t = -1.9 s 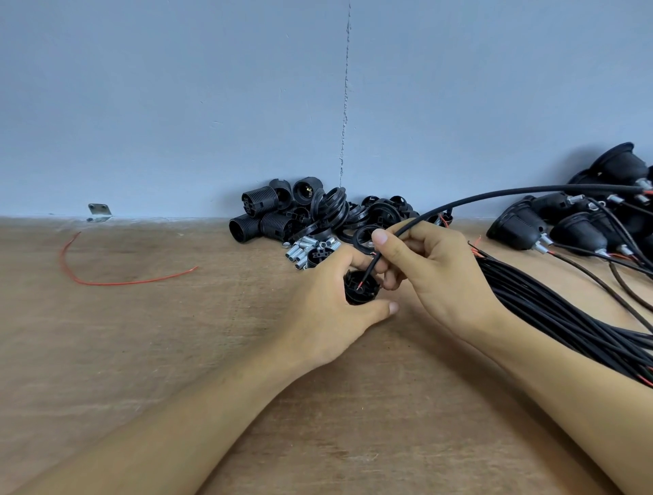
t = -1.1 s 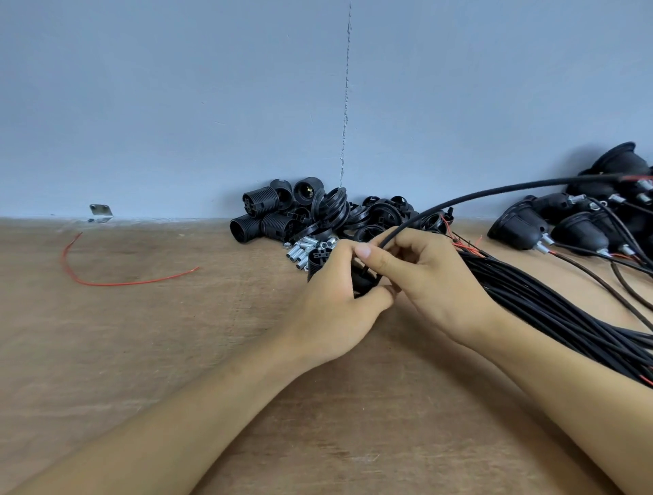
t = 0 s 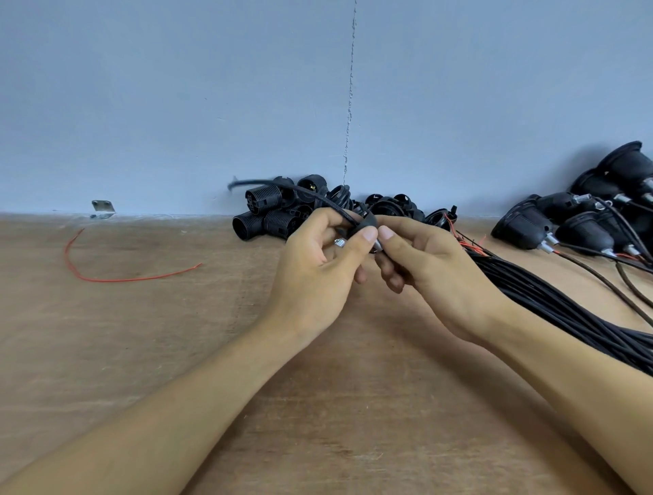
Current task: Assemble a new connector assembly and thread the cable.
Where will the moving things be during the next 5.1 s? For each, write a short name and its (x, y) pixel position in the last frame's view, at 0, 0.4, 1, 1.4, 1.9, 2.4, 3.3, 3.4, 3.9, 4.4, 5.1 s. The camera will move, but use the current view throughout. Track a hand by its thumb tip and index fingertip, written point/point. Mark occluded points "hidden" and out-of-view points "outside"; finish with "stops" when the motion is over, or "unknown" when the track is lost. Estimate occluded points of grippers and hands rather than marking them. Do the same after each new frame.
black cable with red and black wires: (306, 192) (298, 203) (328, 223) (339, 236) (388, 244) (397, 272) (488, 249) (488, 248) (492, 248) (485, 250) (484, 251)
black socket cap with metal stem: (364, 228) (335, 211) (355, 232) (366, 244) (349, 235) (378, 264) (375, 281) (375, 282) (383, 281) (394, 292) (397, 299)
black threaded socket body: (322, 257) (322, 257) (322, 257) (322, 257) (322, 257) (328, 261) (337, 268) (334, 267) (334, 266) (342, 269) (346, 272)
left hand: (369, 230)/(365, 228) (338, 206)/(330, 213) (359, 232)/(344, 230) (371, 246)/(354, 243) (359, 238)/(349, 240) (390, 279)/(372, 271) (356, 273)/(348, 230) (348, 272)/(338, 229) (344, 276)/(339, 238) (351, 283)/(351, 254) (348, 288)/(358, 256)
right hand: (379, 229)/(359, 223) (400, 226)/(386, 221) (421, 219)/(434, 205) (387, 236)/(388, 258) (415, 230)/(428, 259) (399, 239)/(400, 261) (372, 276)/(365, 274) (371, 273)/(365, 271) (369, 285)/(363, 286) (372, 259)/(375, 274) (375, 269)/(370, 278)

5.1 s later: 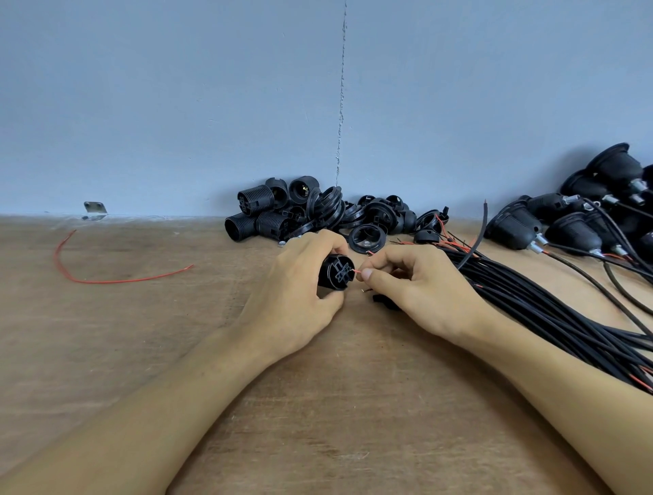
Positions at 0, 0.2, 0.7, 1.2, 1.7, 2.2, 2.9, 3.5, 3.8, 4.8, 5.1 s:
black socket cap with metal stem: (386, 300) (387, 300) (396, 286) (396, 285) (393, 288) (395, 287) (398, 284) (396, 283) (381, 293) (388, 310) (388, 311)
black threaded socket body: (336, 272) (335, 272) (335, 275) (340, 279) (341, 285) (342, 286) (341, 283) (342, 281) (331, 270) (338, 273) (339, 274)
left hand: (339, 289)/(347, 257) (342, 288)/(349, 256) (345, 289)/(352, 254) (346, 293)/(361, 260) (355, 302)/(368, 265) (359, 302)/(367, 260) (360, 299)/(370, 261) (355, 298)/(369, 263) (345, 288)/(350, 254) (358, 292)/(358, 257) (356, 292)/(360, 255)
right hand: (364, 270)/(360, 279) (365, 269)/(361, 279) (365, 274)/(362, 282) (365, 273)/(368, 284) (366, 276)/(371, 289) (366, 277)/(365, 289) (367, 276)/(370, 290) (366, 279)/(364, 289) (361, 290)/(358, 289) (357, 287)/(356, 301) (356, 286)/(358, 301)

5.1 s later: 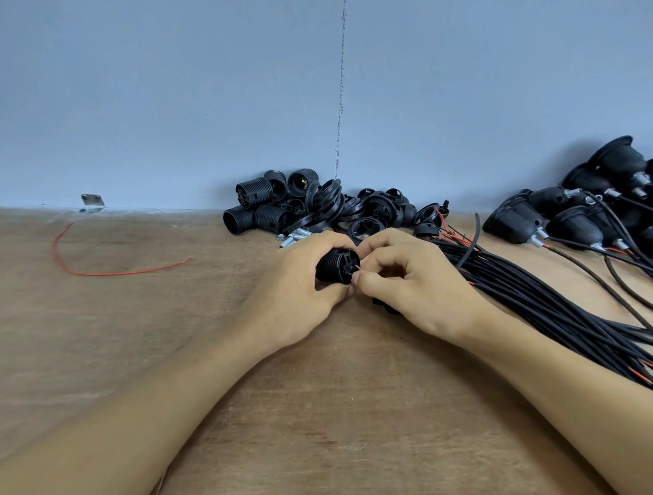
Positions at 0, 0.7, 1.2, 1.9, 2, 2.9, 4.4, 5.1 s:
black socket cap with metal stem: (387, 304) (397, 277) (395, 279) (391, 285) (395, 282) (391, 278) (396, 281) (395, 285)
left hand: (355, 285)/(359, 247) (347, 285)/(355, 246) (358, 291)/(356, 276) (355, 288)/(370, 256) (355, 287)/(372, 261) (354, 284)/(355, 244) (358, 281)/(351, 238) (347, 286)/(353, 246)
right hand: (354, 279)/(356, 293) (356, 271)/(354, 280) (357, 273)/(363, 289) (357, 278)/(365, 292) (358, 275)/(366, 290) (354, 271)/(349, 272) (357, 264)/(354, 263) (356, 272)/(351, 271)

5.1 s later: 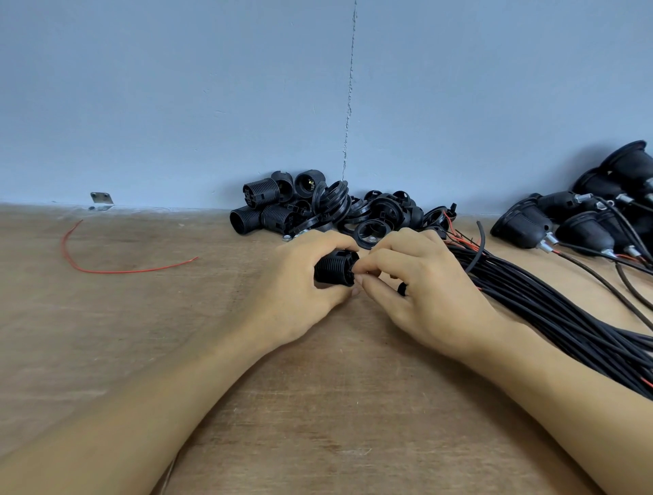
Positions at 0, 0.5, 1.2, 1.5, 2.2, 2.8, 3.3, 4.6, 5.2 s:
left hand: (353, 288)/(359, 248) (355, 289)/(368, 245) (359, 285)/(368, 250) (360, 284)/(364, 250) (364, 288)/(373, 248) (364, 291)/(377, 251) (365, 293)/(377, 262) (364, 292)/(375, 254) (363, 294)/(376, 255)
right hand: (362, 274)/(357, 273) (365, 274)/(361, 273) (370, 271)/(366, 270) (369, 271)/(366, 270) (369, 276)/(369, 279) (366, 279)/(366, 281) (365, 280)/(368, 283) stops

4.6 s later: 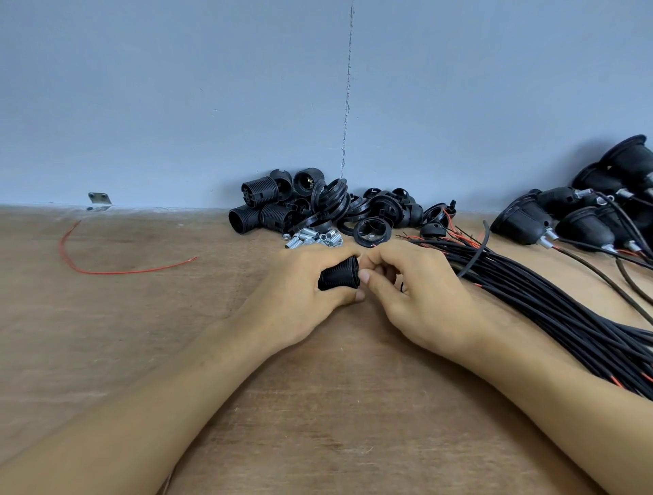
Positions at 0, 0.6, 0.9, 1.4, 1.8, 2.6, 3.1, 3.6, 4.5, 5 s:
black cable with red and black wires: (472, 261) (473, 262) (472, 263) (474, 258) (472, 261) (471, 261) (478, 253) (480, 245) (502, 250) (495, 260)
black socket cap with metal stem: (403, 288) (404, 285) (404, 284) (404, 282) (402, 285) (400, 286) (405, 293) (386, 273) (379, 264) (374, 265)
black threaded socket body: (339, 274) (339, 275) (340, 276) (338, 274) (339, 275) (339, 276) (339, 270) (323, 242) (341, 253) (339, 254)
left hand: (365, 291)/(375, 252) (364, 292)/(376, 252) (364, 293)/(377, 257) (363, 288)/(377, 250) (361, 291)/(377, 251) (362, 293)/(375, 257) (365, 288)/(358, 240) (346, 239)/(334, 232) (367, 277)/(359, 237) (369, 275)/(356, 245)
right hand: (364, 273)/(365, 280) (365, 275)/(366, 284) (361, 276)/(367, 288) (365, 277)/(362, 283) (366, 276)/(365, 288) (366, 277)/(365, 287) (368, 265)/(363, 259) (371, 283)/(370, 257) (363, 282)/(362, 241) (362, 283)/(354, 238)

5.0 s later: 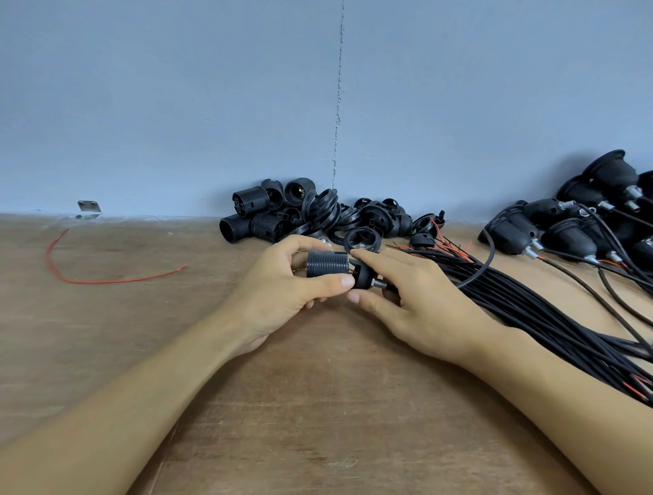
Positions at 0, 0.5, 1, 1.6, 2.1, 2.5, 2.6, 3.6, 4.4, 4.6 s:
black cable with red and black wires: (480, 272) (481, 269) (475, 269) (472, 272) (469, 273) (473, 274) (473, 274) (468, 279) (478, 277) (477, 278)
black socket cap with metal stem: (362, 276) (362, 278) (359, 275) (355, 281) (350, 287) (357, 279) (358, 277) (347, 277) (356, 275) (356, 275)
black threaded socket body: (328, 264) (326, 269) (322, 267) (322, 274) (320, 279) (329, 279) (330, 276) (319, 267) (327, 266) (327, 266)
left hand: (356, 286)/(345, 255) (351, 293)/(348, 265) (347, 296)/(345, 277) (343, 300)/(342, 283) (338, 304)/(338, 292) (345, 247)/(350, 270) (343, 242)/(349, 269) (329, 235)/(323, 274) (335, 239)/(338, 269) (335, 239)/(335, 269)
right hand: (350, 294)/(343, 248) (351, 296)/(351, 258) (352, 290)/(349, 255) (347, 295)/(335, 257) (342, 301)/(329, 264) (350, 279)/(330, 252) (353, 281)/(332, 258) (344, 283)/(330, 270) (339, 289)/(345, 273) (337, 291)/(344, 271)

